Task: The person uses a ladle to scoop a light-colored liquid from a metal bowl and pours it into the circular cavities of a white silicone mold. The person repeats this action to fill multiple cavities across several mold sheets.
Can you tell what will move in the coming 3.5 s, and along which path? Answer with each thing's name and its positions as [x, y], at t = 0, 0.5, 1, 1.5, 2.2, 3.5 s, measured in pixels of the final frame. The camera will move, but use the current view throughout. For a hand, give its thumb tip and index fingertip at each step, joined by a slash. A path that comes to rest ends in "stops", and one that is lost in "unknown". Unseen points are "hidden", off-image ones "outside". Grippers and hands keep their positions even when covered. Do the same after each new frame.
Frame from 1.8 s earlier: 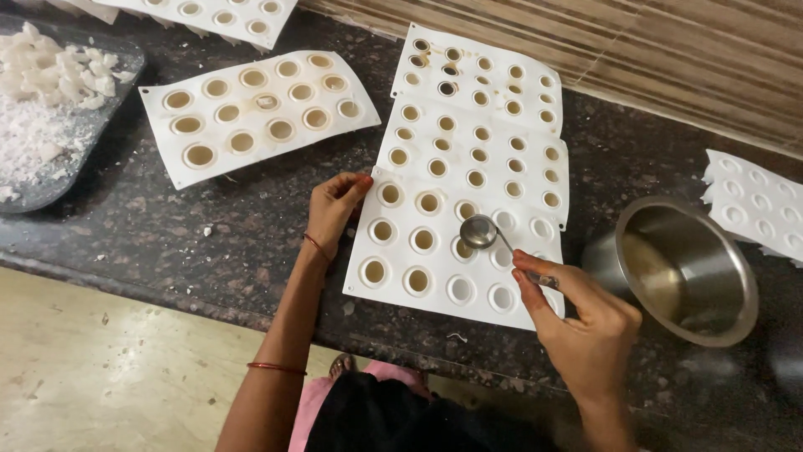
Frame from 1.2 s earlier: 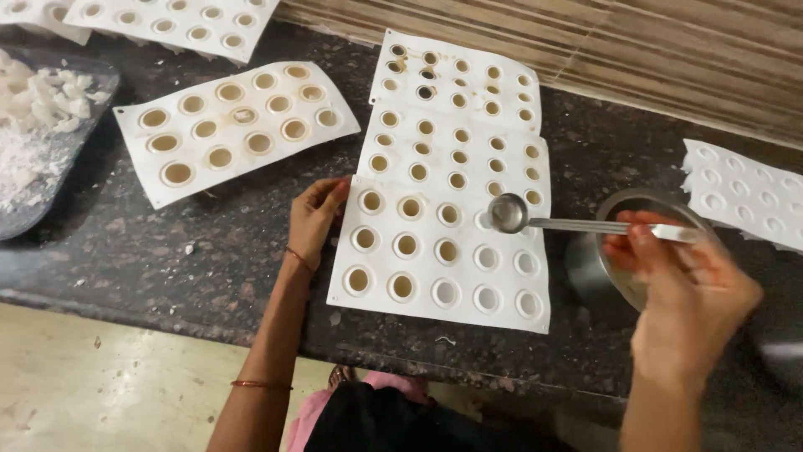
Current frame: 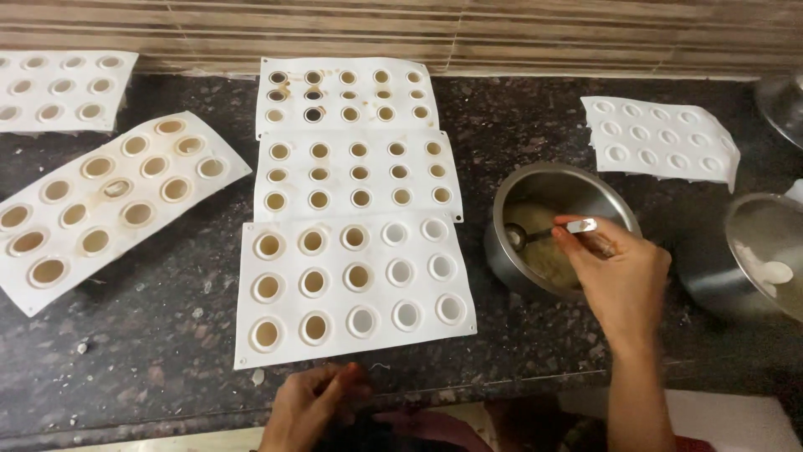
small steel ladle: [547, 234] [603, 225] [493, 239] [396, 290] [387, 311] [373, 342]
left hand: [351, 368]/[357, 384] [343, 354]/[362, 362] [339, 347]/[358, 356] [334, 347]/[353, 354] [208, 320]/[205, 317] [237, 294]/[245, 292]
right hand: [560, 234]/[565, 215] [636, 215]/[638, 210] [554, 219]/[549, 213] [428, 291]/[428, 272] [415, 329]/[414, 305] [393, 421]/[384, 398]

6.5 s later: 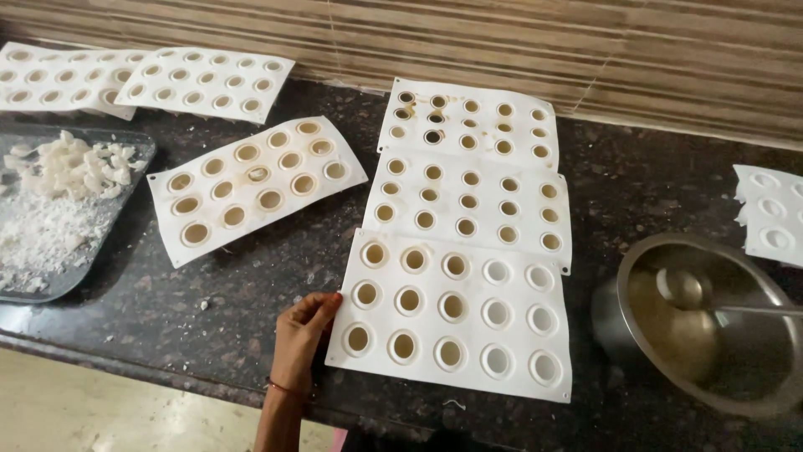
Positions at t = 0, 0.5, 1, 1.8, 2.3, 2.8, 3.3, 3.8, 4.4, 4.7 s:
small steel ladle: hidden [609, 315] [511, 339] [485, 361] [481, 364] [475, 361] [472, 376] [441, 389] [487, 368] [661, 347]
left hand: [335, 299]/[342, 305] [329, 299]/[336, 303] [328, 301]/[336, 306] [325, 304]/[334, 307] [324, 303]/[332, 307] [323, 303]/[333, 308] [323, 303]/[333, 306] [320, 307]/[329, 309] [317, 302]/[329, 308] [313, 297]/[323, 305]

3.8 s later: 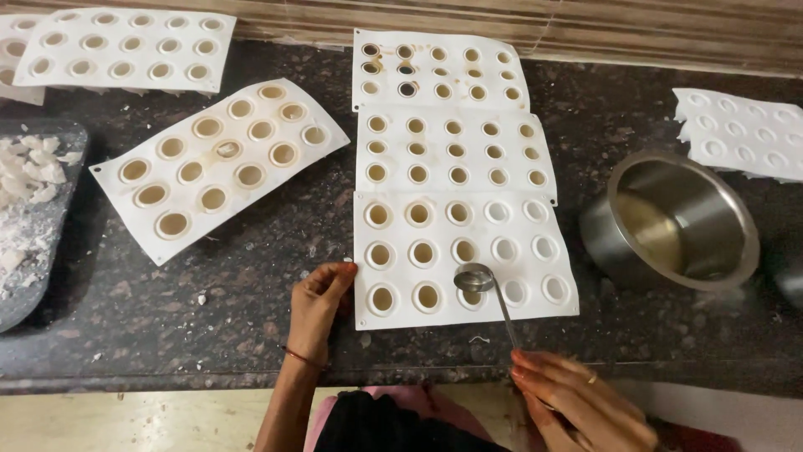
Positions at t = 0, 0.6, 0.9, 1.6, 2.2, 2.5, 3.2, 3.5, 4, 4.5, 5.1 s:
small steel ladle: [504, 311] [531, 289] [690, 234] [670, 214] [727, 213] [710, 212] [537, 265] [528, 269] [523, 278] [534, 273] [704, 206]
left hand: [349, 269]/[356, 271] [345, 266]/[355, 270] [339, 262]/[348, 269] [332, 258]/[341, 262] [333, 257]/[341, 262] [338, 258]/[345, 259] [342, 256]/[349, 260] [342, 258]/[348, 257] [345, 256]/[351, 257] [345, 255]/[351, 258] [340, 242]/[347, 245]
right hand: [526, 376]/[523, 363] [564, 362]/[561, 343] [748, 291]/[745, 285] [687, 222]/[697, 206] [777, 205]/[779, 198] [777, 218]/[776, 220] [573, 270]/[573, 250] [562, 283]/[563, 261] [558, 300]/[558, 279] [572, 287]/[574, 267] [758, 204]/[756, 201]

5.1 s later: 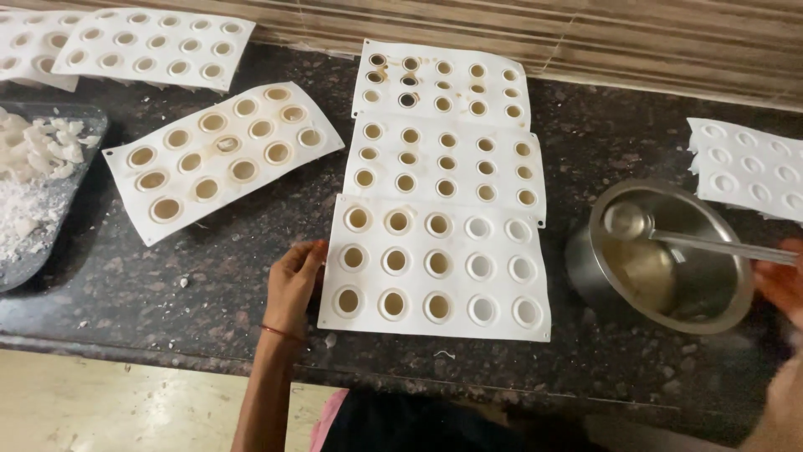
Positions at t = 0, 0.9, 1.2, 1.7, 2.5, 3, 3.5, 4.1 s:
small steel ladle: [703, 245] [657, 244] [686, 249] [726, 237] [557, 196] [545, 198] [536, 204] [529, 219]
left hand: [321, 247]/[330, 250] [326, 234]/[325, 232] [326, 233]/[324, 234] [323, 236]/[321, 233] [407, 180]/[412, 175] [448, 188]/[457, 201] [443, 188]/[456, 202] [445, 183]/[457, 190]
right hand: [763, 249]/[762, 244] [676, 243]/[687, 227] [730, 241]/[732, 232] outside [596, 188]/[599, 174] [568, 201]/[571, 187] [556, 216]/[561, 200] [546, 248]/[551, 230]

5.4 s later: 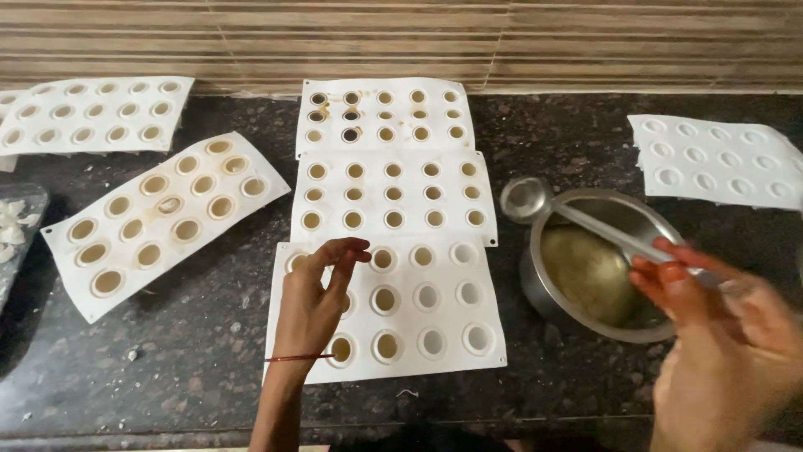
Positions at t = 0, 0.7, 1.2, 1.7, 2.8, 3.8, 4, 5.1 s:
small steel ladle: [609, 234] [592, 254] [657, 244] hidden [476, 236] [467, 249] [466, 250] [490, 242]
left hand: [353, 253]/[365, 247] [375, 269]/[381, 259] [360, 279]/[368, 268] [368, 292]/[375, 281] [356, 294]/[365, 286] [362, 296]/[371, 289] stops
right hand: [670, 260]/[671, 254] [613, 270]/[622, 246] [708, 231]/[709, 229] unknown

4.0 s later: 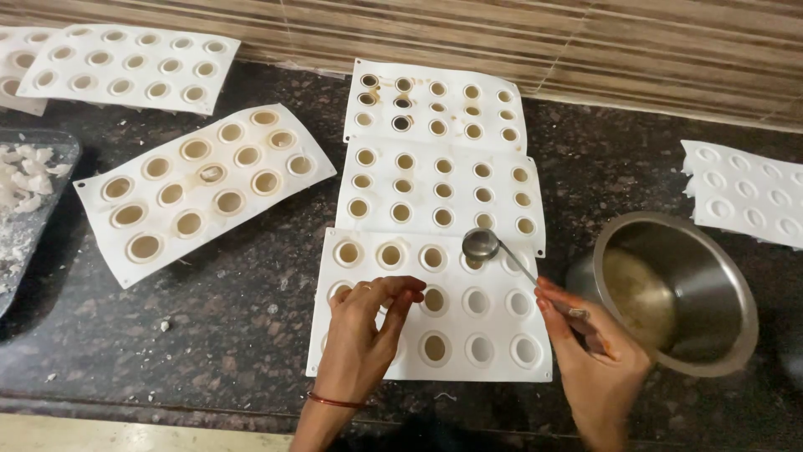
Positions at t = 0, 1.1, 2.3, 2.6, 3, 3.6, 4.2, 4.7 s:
small steel ladle: [518, 264] [547, 259] [669, 296] [726, 298] [740, 264] [619, 256] [590, 254] [575, 259]
right hand: [546, 304]/[550, 287] [592, 298]/[596, 282] [701, 303]/[712, 291] [789, 299]/[788, 297] outside [675, 247]/[679, 236] [618, 258]/[626, 245] [597, 273]/[612, 253]

